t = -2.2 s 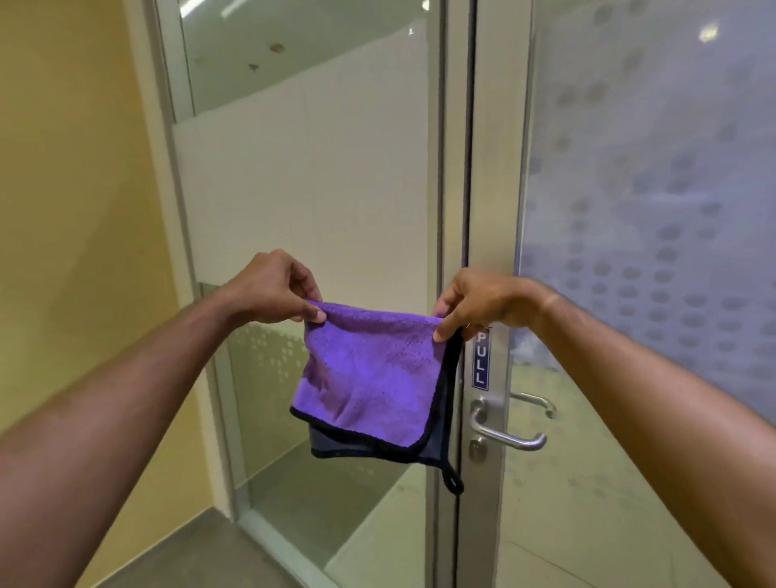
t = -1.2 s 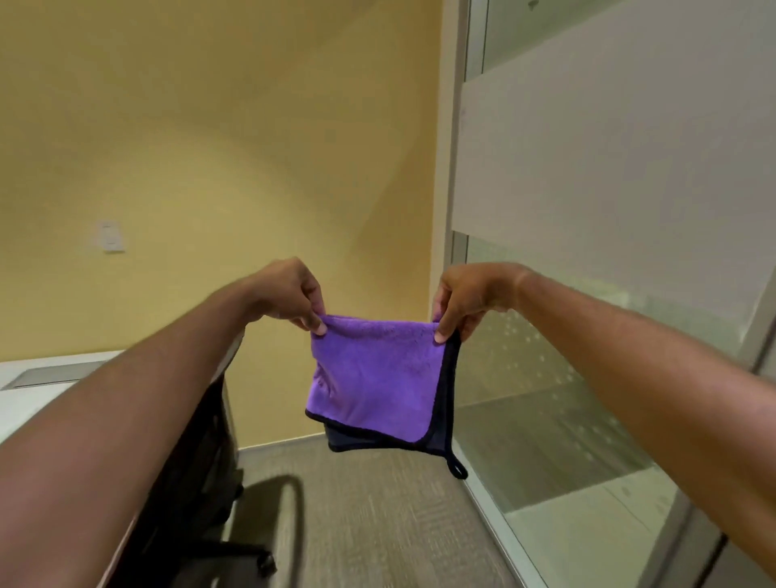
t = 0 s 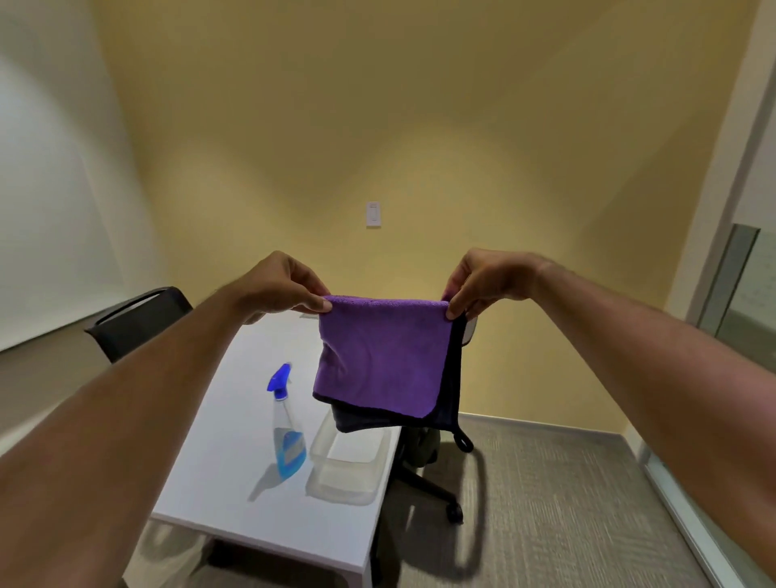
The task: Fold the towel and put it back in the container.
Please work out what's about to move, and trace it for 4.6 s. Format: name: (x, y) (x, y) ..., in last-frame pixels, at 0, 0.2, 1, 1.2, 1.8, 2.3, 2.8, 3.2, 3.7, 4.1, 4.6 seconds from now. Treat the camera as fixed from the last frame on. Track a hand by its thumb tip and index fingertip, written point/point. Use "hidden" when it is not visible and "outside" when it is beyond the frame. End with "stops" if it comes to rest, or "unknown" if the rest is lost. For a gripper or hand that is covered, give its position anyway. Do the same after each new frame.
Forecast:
purple and black towel: (388, 361) (360, 356) (342, 301) (336, 299) (327, 276) (337, 271) (346, 271) (342, 271) (347, 277) (349, 261) (348, 254)
left hand: (323, 311)/(324, 303) (297, 309)/(300, 302) (296, 271)/(307, 259) (289, 264)/(306, 260) (308, 244)/(322, 239) (334, 237)/(341, 224) (343, 235)/(343, 221) (338, 236)/(339, 224) (332, 245)/(352, 220) (325, 235)/(335, 211) (321, 235)/(325, 214)
right hand: (452, 318)/(445, 309) (420, 314)/(411, 305) (383, 269)/(371, 265) (379, 266)/(363, 267) (357, 241)/(339, 240) (346, 235)/(345, 220) (356, 235)/(352, 237) (342, 247)/(343, 234) (351, 252)/(355, 228) (359, 269)/(364, 256) (364, 272)/(368, 266)

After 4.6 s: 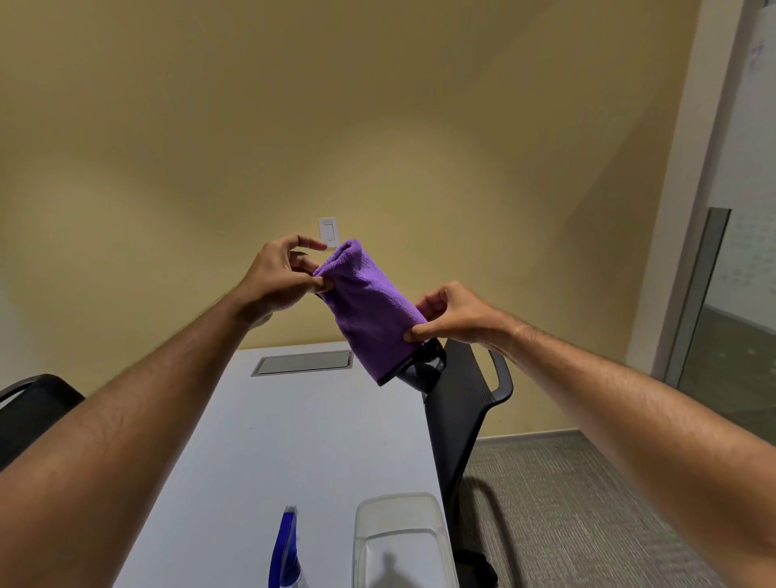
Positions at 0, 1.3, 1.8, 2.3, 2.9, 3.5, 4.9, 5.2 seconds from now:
purple and black towel: (376, 315) (382, 390) (373, 397) (387, 425) (399, 483) (399, 516) (406, 534) (403, 533)
left hand: (325, 289)/(327, 254) (334, 378)/(338, 359) (328, 382)/(326, 374) (351, 413)/(345, 405) (377, 474)/(371, 470) (380, 500)/(370, 499) (380, 520)/(371, 510) (383, 521)/(370, 504)
right hand: (410, 341)/(410, 328) (414, 375)/(412, 364) (412, 376)/(408, 365) (423, 405)/(428, 398) (422, 466)/(430, 461) (424, 494)/(428, 497) (422, 509)/(425, 498) (420, 502)/(423, 501)

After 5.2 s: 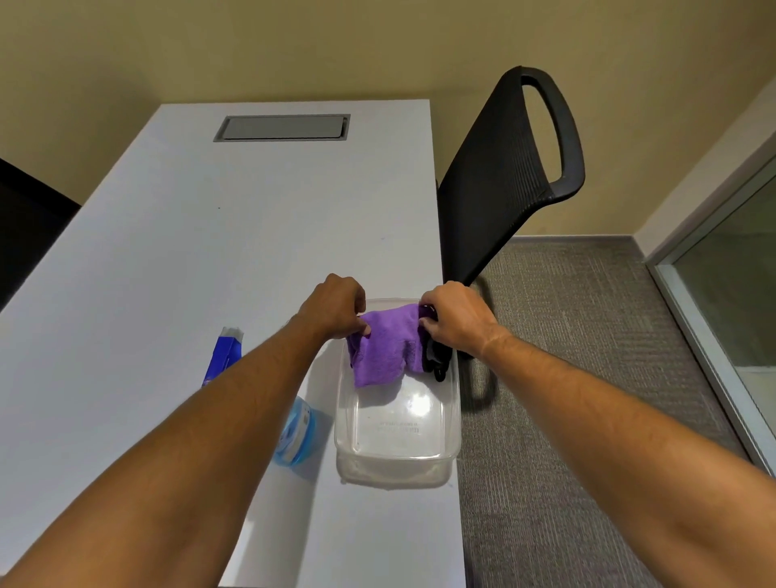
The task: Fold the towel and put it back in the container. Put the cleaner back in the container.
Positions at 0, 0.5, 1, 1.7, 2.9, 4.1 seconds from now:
blue spray cleaner bottle: (289, 424) (289, 424) (289, 424) (289, 424) (289, 424) (273, 375)
left hand: (374, 331)/(359, 311) (404, 350)/(373, 275) (394, 398)/(366, 293) (376, 524)/(338, 400) (242, 445)/(250, 398) (232, 408)/(257, 359)
right hand: (422, 316)/(426, 314) (398, 332)/(428, 277) (375, 362)/(424, 294) (351, 490)/(417, 375) (241, 447)/(300, 402) (254, 419)/(279, 371)

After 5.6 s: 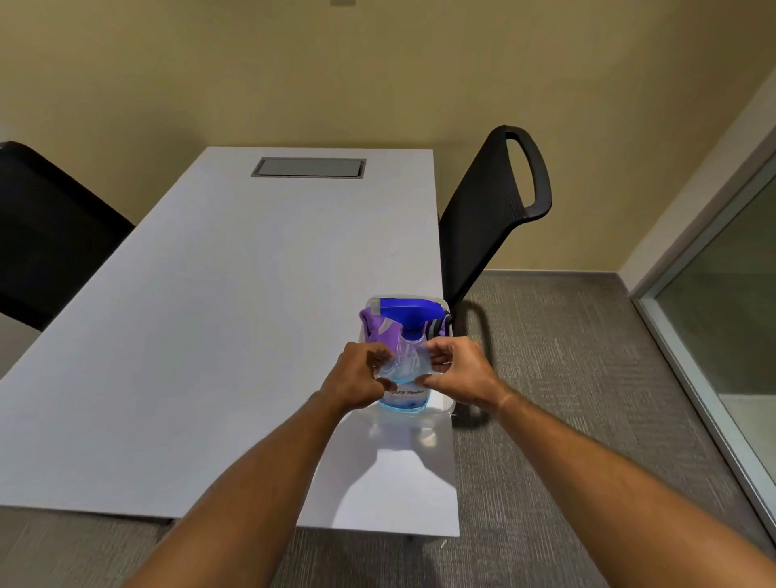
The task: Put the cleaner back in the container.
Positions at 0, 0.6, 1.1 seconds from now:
right hand: (416, 387)/(416, 353) (412, 395)/(414, 362) (401, 399)/(413, 358)

